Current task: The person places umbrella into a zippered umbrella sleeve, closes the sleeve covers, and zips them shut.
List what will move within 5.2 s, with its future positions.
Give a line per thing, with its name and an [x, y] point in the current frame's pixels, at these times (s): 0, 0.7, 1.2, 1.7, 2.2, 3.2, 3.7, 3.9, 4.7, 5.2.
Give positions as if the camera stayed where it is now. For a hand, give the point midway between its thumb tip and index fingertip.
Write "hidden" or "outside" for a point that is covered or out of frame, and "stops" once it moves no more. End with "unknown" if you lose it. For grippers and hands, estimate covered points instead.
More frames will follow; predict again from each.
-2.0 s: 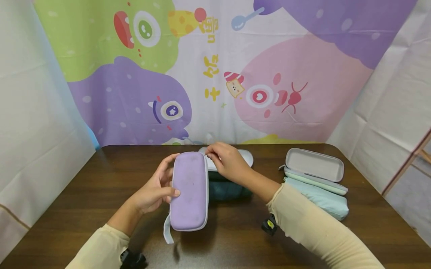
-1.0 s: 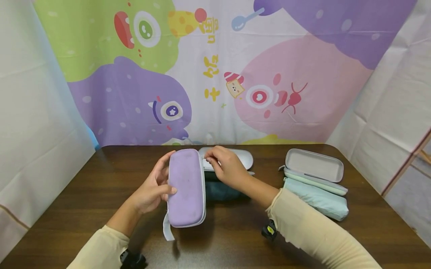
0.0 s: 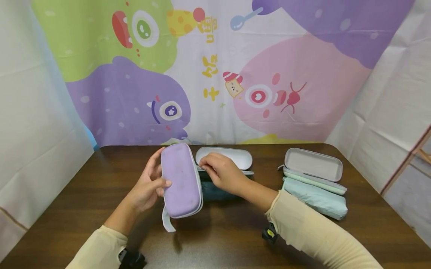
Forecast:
purple zippered case: [181, 180] [180, 177] [176, 173] [171, 166] [169, 162] [167, 161] [166, 160] [167, 161] [171, 160] [173, 160]
left hand: [169, 164] [167, 161] [162, 159] [156, 156] [154, 154] [152, 156] [151, 157] [152, 158] [149, 157] [154, 157]
right hand: [200, 166] [200, 167] [199, 169] [199, 171] [200, 171] [198, 173] [193, 180] [190, 182] [200, 174] [208, 169]

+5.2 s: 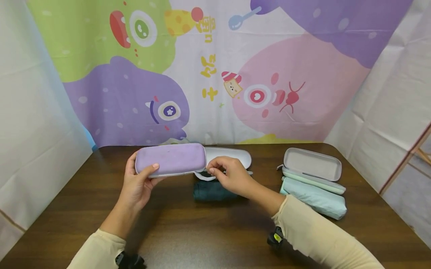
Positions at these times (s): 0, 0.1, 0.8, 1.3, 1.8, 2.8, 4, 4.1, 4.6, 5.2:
purple zippered case: [171, 160] [171, 160] [176, 163] [173, 167] [173, 170] [153, 172] [146, 182] [146, 182] [145, 187] [146, 187]
left hand: [153, 158] [153, 158] [151, 160] [149, 163] [147, 164] [128, 165] [127, 170] [128, 172] [127, 180] [132, 172]
right hand: [207, 169] [205, 170] [206, 170] [205, 174] [205, 180] [222, 187] [237, 183] [237, 184] [241, 186] [243, 185]

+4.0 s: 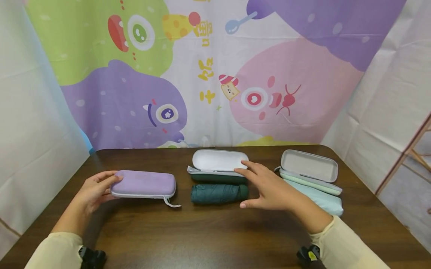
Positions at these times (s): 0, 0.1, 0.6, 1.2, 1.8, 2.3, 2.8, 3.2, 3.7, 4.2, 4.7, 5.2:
dark teal folded umbrella: [220, 194] [220, 194] [220, 194] [220, 194] [220, 194] [220, 194] [220, 194] [220, 194] [220, 194] [221, 195] [224, 197] [232, 194]
left hand: [125, 173] [126, 174] [124, 183] [130, 175] [159, 170] [182, 165] [193, 158] [195, 151] [198, 150] stops
right hand: [234, 185] [235, 186] [238, 188] [240, 186] [228, 188] [216, 189] [212, 191] [209, 192] [207, 191] [209, 191] [213, 193] [221, 191]

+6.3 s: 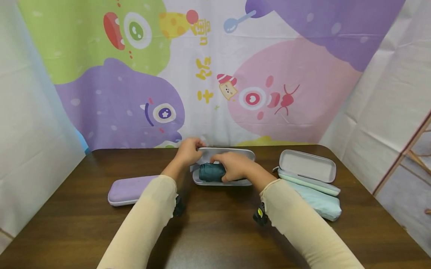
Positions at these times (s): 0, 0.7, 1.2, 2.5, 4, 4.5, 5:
dark green zippered case: [224, 167] [224, 169] [223, 168] [224, 171] [225, 177] stops
left hand: [201, 149] [201, 149] [201, 150] [204, 157] [206, 175] [204, 172] [200, 169]
right hand: [214, 170] [212, 173] [213, 172] [234, 154] [237, 166] [237, 169] [237, 169]

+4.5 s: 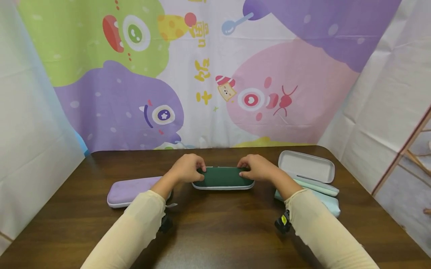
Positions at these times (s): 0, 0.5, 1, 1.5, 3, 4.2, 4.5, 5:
dark green zippered case: [224, 178] [223, 178] [224, 180] [224, 175] [216, 172] [220, 162] stops
left hand: [203, 173] [199, 170] [205, 172] [209, 169] [199, 147] [209, 154] stops
right hand: [236, 170] [236, 170] [240, 162] [242, 159] [236, 164] [226, 171] stops

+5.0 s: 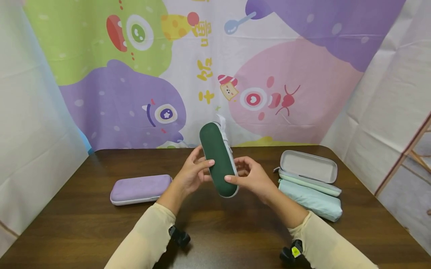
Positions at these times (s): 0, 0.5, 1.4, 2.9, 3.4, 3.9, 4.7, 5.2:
dark green zippered case: [219, 160] [218, 164] [216, 170] [210, 166] [208, 161] [204, 157] stops
left hand: [210, 152] [209, 153] [209, 157] [202, 155] [200, 151] [194, 148] stops
right hand: [226, 168] [229, 155] [228, 158] [224, 165] [226, 169] [227, 170] [228, 175] [234, 168]

